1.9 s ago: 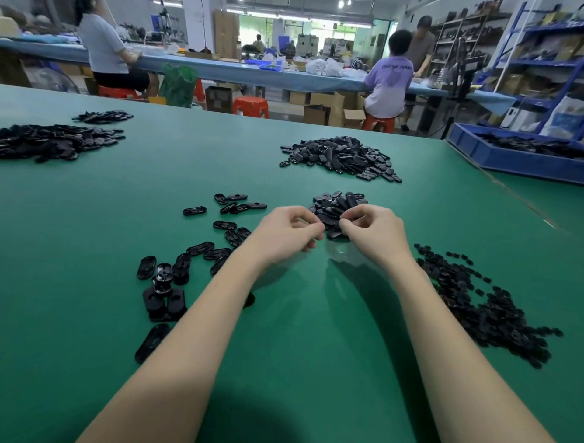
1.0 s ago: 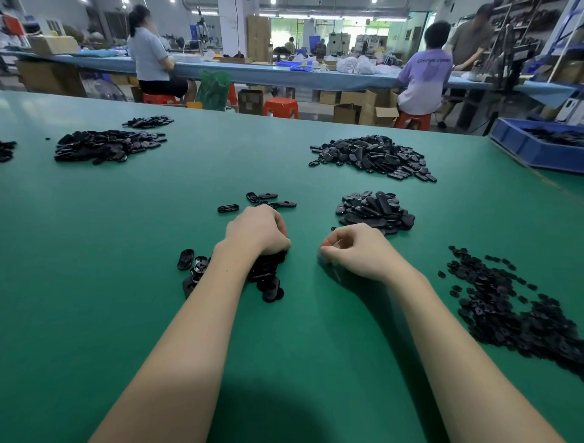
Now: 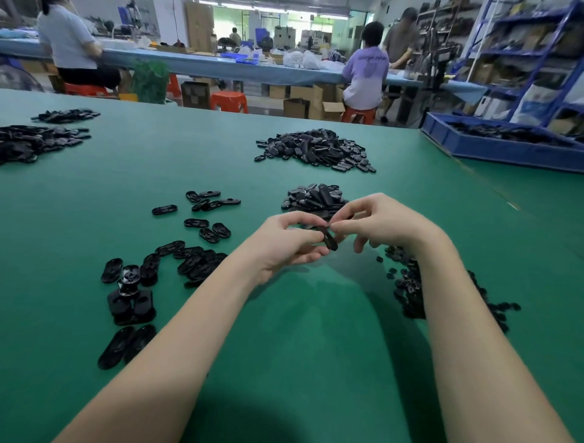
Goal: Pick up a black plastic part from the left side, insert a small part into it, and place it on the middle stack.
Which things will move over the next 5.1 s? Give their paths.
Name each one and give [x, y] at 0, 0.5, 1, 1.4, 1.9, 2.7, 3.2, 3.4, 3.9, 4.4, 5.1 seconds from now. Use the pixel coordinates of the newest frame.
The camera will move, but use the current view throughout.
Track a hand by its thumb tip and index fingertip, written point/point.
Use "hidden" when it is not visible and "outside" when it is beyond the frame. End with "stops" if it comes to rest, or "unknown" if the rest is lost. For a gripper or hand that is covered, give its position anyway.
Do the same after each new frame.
black oval plastic shell: [327, 238] [332, 249] [327, 238] [324, 234] [324, 232] [323, 225] [317, 221] [315, 219] [312, 224] [309, 229] [328, 187]
left hand: [322, 237]/[325, 226] [326, 258]/[324, 241] [321, 246]/[318, 231] [316, 248]/[322, 228] [325, 243]/[325, 222] [324, 237]/[317, 221] [323, 226]/[310, 216] [320, 225]/[316, 213] [316, 234]/[317, 222] [312, 238]/[313, 227] [326, 238]/[327, 242]
right hand: [336, 230]/[333, 232] [373, 262]/[379, 252] [338, 231]/[339, 228] [337, 233]/[338, 229] [333, 229]/[334, 224] [329, 224]/[335, 219] [319, 217]/[329, 223] [318, 216]/[325, 220] [322, 227]/[326, 228] [316, 233]/[323, 231] [321, 182]/[328, 184]

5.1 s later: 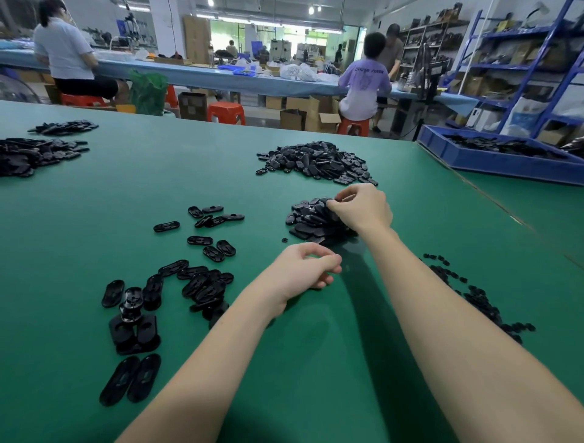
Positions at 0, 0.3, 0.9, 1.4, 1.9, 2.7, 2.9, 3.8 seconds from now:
black oval plastic shell: [225, 248] [225, 248] hidden hidden [264, 232] [289, 230] [311, 234] [323, 243]
small black plastic insert: [285, 240] [285, 240] [285, 240] [285, 240] [285, 240] [309, 246] [320, 235] [326, 244]
left hand: [336, 257]/[337, 260] [337, 258]/[337, 262] [268, 236]/[265, 234] [237, 241]/[229, 238] [254, 218]/[260, 225] [276, 237]/[284, 226] [305, 243]/[303, 236] [315, 250]/[324, 232]
right hand: [327, 198]/[334, 199] [330, 201]/[339, 200] [292, 251]/[298, 250] [284, 259]/[292, 261] [302, 244]/[297, 235] [310, 242]/[306, 243] [324, 239]/[323, 239] [325, 245]/[332, 242]

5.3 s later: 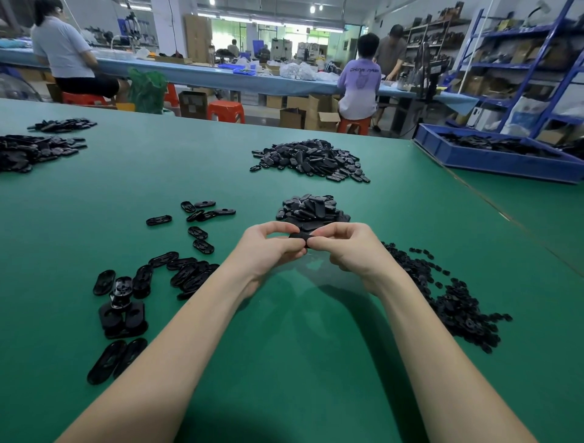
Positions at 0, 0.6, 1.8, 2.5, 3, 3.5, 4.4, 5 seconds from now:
black oval plastic shell: [301, 237] [300, 241] [324, 196] hidden hidden hidden hidden hidden
black oval plastic shell: hidden hidden hidden hidden [207, 277] [267, 233] [333, 253] [326, 251]
left hand: [302, 246]/[298, 233] [304, 250]/[302, 239] [313, 249]/[313, 253] [316, 257]/[314, 261] unknown
right hand: [308, 241]/[313, 241] [306, 246]/[315, 245] [316, 196]/[325, 199] [261, 228]/[262, 232] [204, 269]/[203, 265] [278, 225]/[279, 225] [376, 281]/[373, 273] [368, 266]/[362, 266]

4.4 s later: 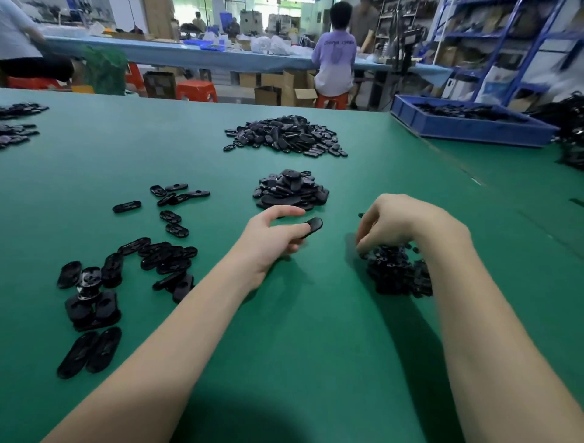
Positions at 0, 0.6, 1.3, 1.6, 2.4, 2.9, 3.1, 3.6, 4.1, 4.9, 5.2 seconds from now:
black oval plastic shell: [311, 227] [304, 225] [302, 213] [299, 215] [297, 210] [291, 217] [290, 216] [288, 213] [305, 203] [288, 173] [287, 174]
small black plastic insert: hidden [342, 239] [309, 214] [305, 210] hidden hidden hidden hidden hidden hidden hidden
left hand: [310, 229]/[306, 215] [300, 231]/[302, 215] [301, 228]/[301, 204] [298, 228]/[300, 202] [291, 211]/[288, 205] [293, 227]/[293, 217] [292, 228]/[292, 218] [289, 221]/[288, 213] [260, 196]/[276, 203] [281, 214]/[278, 219] [280, 220]/[280, 224]
right hand: [355, 251]/[352, 243] [347, 237]/[340, 237] [311, 217]/[311, 215] [308, 213]/[308, 213] [304, 210]/[306, 209] [293, 219]/[298, 218] [296, 220]/[299, 219] [293, 216]/[300, 216] [312, 200]/[315, 198] [297, 166]/[301, 162] [301, 173]/[299, 173]

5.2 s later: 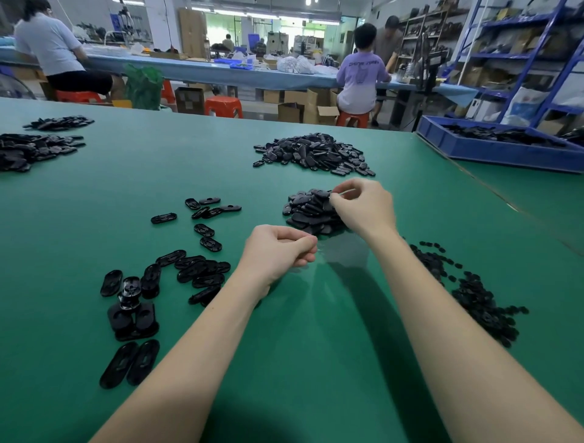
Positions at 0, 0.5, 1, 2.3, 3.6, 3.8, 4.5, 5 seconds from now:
black oval plastic shell: [211, 244] [211, 244] hidden [333, 250] [329, 245] [327, 244] [326, 232] [325, 227]
small black plastic insert: hidden hidden hidden [331, 242] [359, 234] [341, 228] [331, 231] [330, 226]
left hand: [313, 240]/[313, 244] [306, 238]/[298, 246] [227, 229]/[224, 219] [323, 249]/[326, 245] [322, 250]/[331, 240] [319, 249]/[326, 239] [321, 236]/[323, 233] [312, 225]/[318, 225]
right hand: [334, 194]/[332, 194] [316, 229]/[313, 232] [278, 246]/[276, 247] [334, 244]/[334, 244] [364, 234]/[359, 234] [344, 230]/[340, 227] [334, 232]/[334, 230] [333, 228]/[333, 227]

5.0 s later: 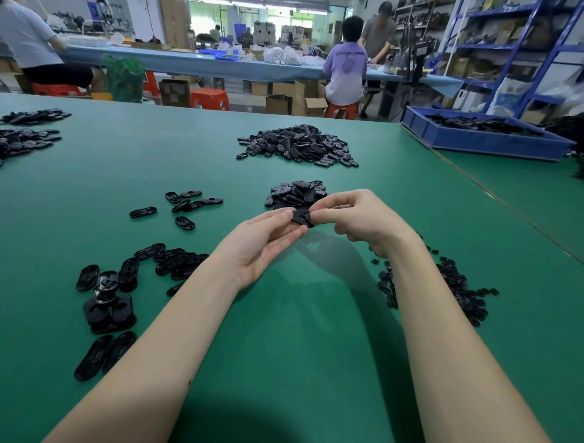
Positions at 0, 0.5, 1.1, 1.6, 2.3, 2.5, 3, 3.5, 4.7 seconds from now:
black oval plastic shell: [303, 216] [304, 218] [294, 213] [295, 218] [287, 217] [287, 220] [295, 209] [304, 186] hidden
left hand: [290, 215]/[296, 214] [297, 218]/[301, 214] [291, 219]/[300, 212] [294, 223]/[294, 217] [291, 226]/[292, 218] [291, 228]/[291, 219] [271, 216]/[271, 214] [270, 213]/[270, 216] [220, 196]/[224, 210]
right hand: [311, 218]/[311, 216] [309, 220]/[310, 218] [297, 209]/[300, 218] [298, 222]/[301, 223] [297, 224]/[302, 228] [298, 226]/[301, 227] [299, 213]/[302, 208] [304, 184]/[307, 177] [198, 270]/[186, 275]

